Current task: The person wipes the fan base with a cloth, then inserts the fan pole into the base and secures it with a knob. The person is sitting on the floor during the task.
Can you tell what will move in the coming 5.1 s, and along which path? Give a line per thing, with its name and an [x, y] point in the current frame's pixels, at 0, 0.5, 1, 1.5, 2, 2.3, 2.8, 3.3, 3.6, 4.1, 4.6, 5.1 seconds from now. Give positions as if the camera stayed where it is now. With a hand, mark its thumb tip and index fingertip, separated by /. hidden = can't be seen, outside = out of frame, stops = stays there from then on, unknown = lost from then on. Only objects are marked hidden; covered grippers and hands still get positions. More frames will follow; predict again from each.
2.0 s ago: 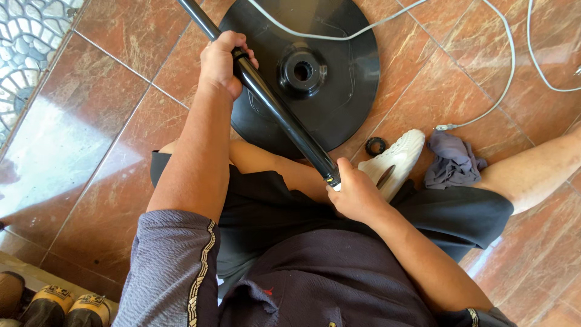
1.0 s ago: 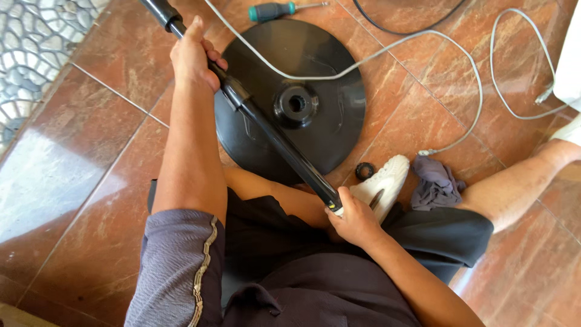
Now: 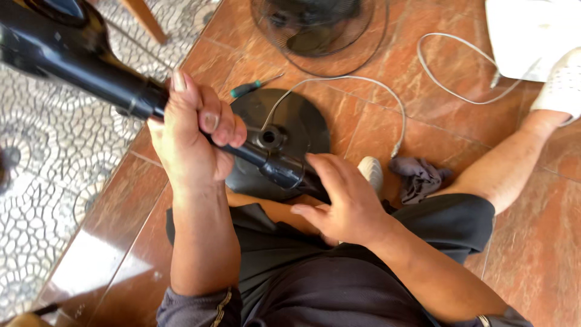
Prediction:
black fan pole with motor head: [280, 169] [372, 181] [371, 156] [369, 171] [358, 166] [370, 172] [362, 173] [354, 170] [360, 178] [355, 174] [350, 172] [353, 184]
left hand: [174, 75]/[193, 105] [409, 82]/[376, 111] [411, 57]/[393, 87] [401, 81]/[377, 97] [392, 74]/[370, 101] [405, 101]/[385, 113] [396, 92]/[371, 111] [385, 86]/[365, 109] [388, 103]/[361, 116] [381, 99]/[358, 113] [376, 94]/[353, 112] [368, 113]/[346, 127]
right hand: [301, 210]/[315, 159] [375, 216]/[321, 189] [340, 170]/[348, 150] [349, 200]/[346, 175] [330, 178]/[345, 161] [349, 202]/[342, 183] [336, 200]/[338, 176] [322, 189]/[335, 168] [337, 208]/[332, 185] [328, 201]/[331, 178] [321, 193]/[333, 170] [345, 213]/[325, 185]

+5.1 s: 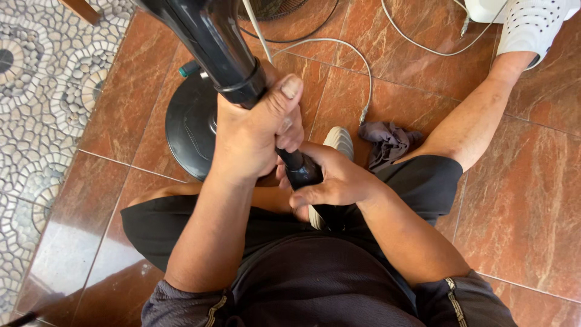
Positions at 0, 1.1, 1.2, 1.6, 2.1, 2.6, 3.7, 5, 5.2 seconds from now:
black fan pole with motor head: [300, 169] [293, 153] [291, 145] [297, 159] [291, 145] [267, 150] [103, 202] [141, 90] [148, 88]
left hand: [294, 88]/[275, 107] [285, 50]/[281, 84] [280, 47]/[278, 80] [287, 68]/[276, 96] [276, 49]/[270, 84] [192, 52]/[197, 82] [81, 112]/[102, 133] [40, 32]/[84, 61] [44, 19]/[95, 44]
right hand: [301, 199]/[282, 168] [281, 175]/[283, 155] [275, 168]/[283, 146] [295, 187]/[282, 166] [279, 166]/[279, 141] [330, 209]/[313, 167] [302, 222]/[303, 201] [304, 163]/[305, 158] [300, 151]/[305, 146]

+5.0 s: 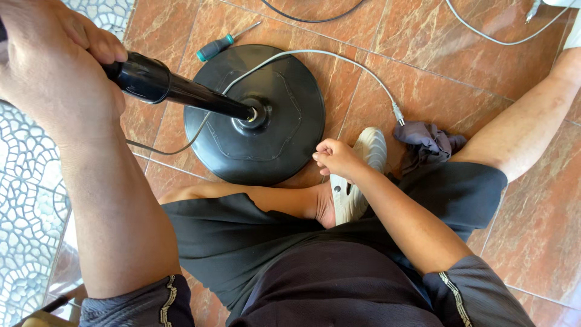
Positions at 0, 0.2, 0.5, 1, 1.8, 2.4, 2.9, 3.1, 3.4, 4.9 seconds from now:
black fan pole with motor head: [143, 78] [149, 76] [152, 66] [138, 99] [134, 112] [147, 165] [77, 174] [77, 152] [104, 129] [184, 144]
round black fan base: [253, 114] [253, 114] [253, 114] [253, 114] [253, 114] [247, 103] [279, 85] [301, 81] [330, 83] [248, 90]
left hand: [32, 14]/[82, 46] outside/[91, 27] outside/[102, 24] [73, 59]/[89, 73] [73, 118]/[51, 129] [41, 173]/[61, 190] outside/[8, 206] outside/[2, 175] [1, 118]/[32, 138] [129, 132]/[144, 142]
right hand: [315, 155]/[316, 150] [311, 142]/[317, 136] [316, 123]/[322, 128] [326, 103]/[330, 120] [291, 45]/[302, 60] [284, 55]/[307, 62] [343, 77]/[339, 71] [366, 83]/[361, 72] [378, 105]/[378, 85] [342, 114]/[336, 84]

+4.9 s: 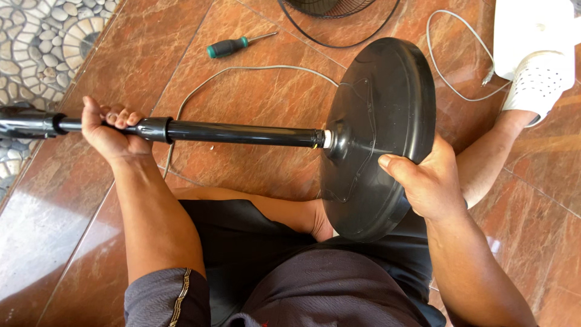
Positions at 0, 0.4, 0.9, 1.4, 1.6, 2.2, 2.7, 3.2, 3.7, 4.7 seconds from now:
black fan pole with motor head: [154, 129] [153, 130] [150, 130] [152, 136] [148, 138] [145, 138] [150, 134] [151, 132] [155, 126] [168, 119]
round black fan base: [374, 140] [369, 139] [363, 140] [348, 132] [348, 128] [357, 121] [360, 127] [360, 132] [353, 137] [290, 139]
left hand: [81, 98]/[100, 116] [107, 104]/[118, 113] [196, 105]/[206, 119] [203, 118]/[207, 126] [199, 121]/[205, 129] [201, 124]/[204, 131] [203, 116]/[209, 124] [207, 120]/[208, 126] [211, 113]/[218, 123] [202, 108]/[210, 122]
right hand: [387, 160]/[387, 134] [379, 159]/[380, 131] [371, 162]/[371, 127] [390, 135]/[376, 118] [382, 116]/[369, 110] [328, 153]/[327, 140] [327, 158]/[327, 144] [329, 160]/[329, 146] [324, 161]/[322, 145] [328, 171]/[325, 165]

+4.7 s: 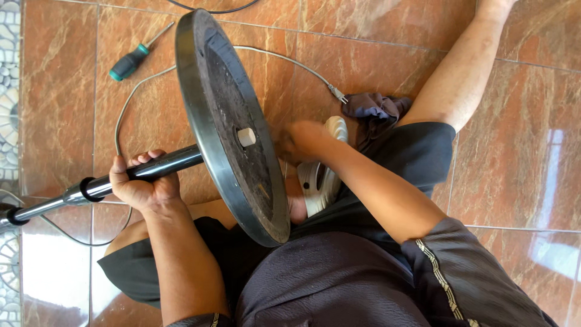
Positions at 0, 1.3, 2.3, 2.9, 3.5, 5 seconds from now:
black fan pole with motor head: [82, 192] [80, 198] [119, 172] [118, 182] [116, 180] [104, 173]
round black fan base: [234, 132] [234, 131] [230, 129] [223, 138] [222, 139] [219, 134]
black ring-shaped locking knob: [283, 147] [249, 132] [248, 134] [244, 140] stops
left hand: [113, 160]/[127, 169] [117, 161]/[131, 169] [181, 120]/[194, 119] [203, 136]/[195, 128] [201, 133]/[196, 124] [201, 132]/[200, 121]
right hand: [279, 152]/[279, 144] [253, 148]/[242, 119] [246, 152]/[248, 121] [246, 155]/[247, 126] [241, 153]/[246, 125] [251, 154]/[238, 120]

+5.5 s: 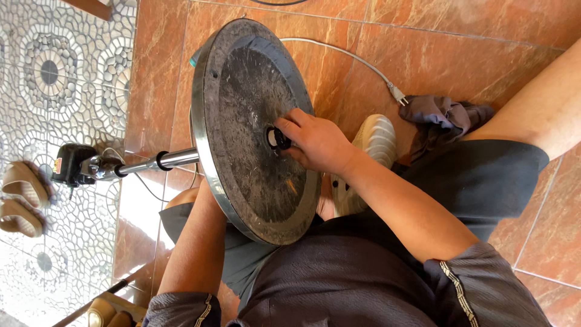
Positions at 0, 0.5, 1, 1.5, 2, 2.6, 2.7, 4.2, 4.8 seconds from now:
black fan pole with motor head: [159, 162] [129, 168] stops
round black fan base: [256, 133] [267, 130] [271, 128] [268, 128] stops
left hand: [246, 128]/[249, 116] [237, 104]/[213, 55] [258, 97]/[247, 65] [256, 96]/[244, 66] [252, 95]/[241, 65] [250, 94]/[238, 68] [249, 94]/[238, 68] [253, 95]/[243, 70] [254, 93]/[245, 70]
right hand: [285, 157]/[279, 123] [287, 152]/[280, 121] [283, 152]/[281, 118] [292, 114]/[287, 120] [314, 102]/[301, 142] [309, 104]/[295, 136] [306, 106]/[295, 139] [279, 130]/[281, 122] [284, 125]/[285, 125]

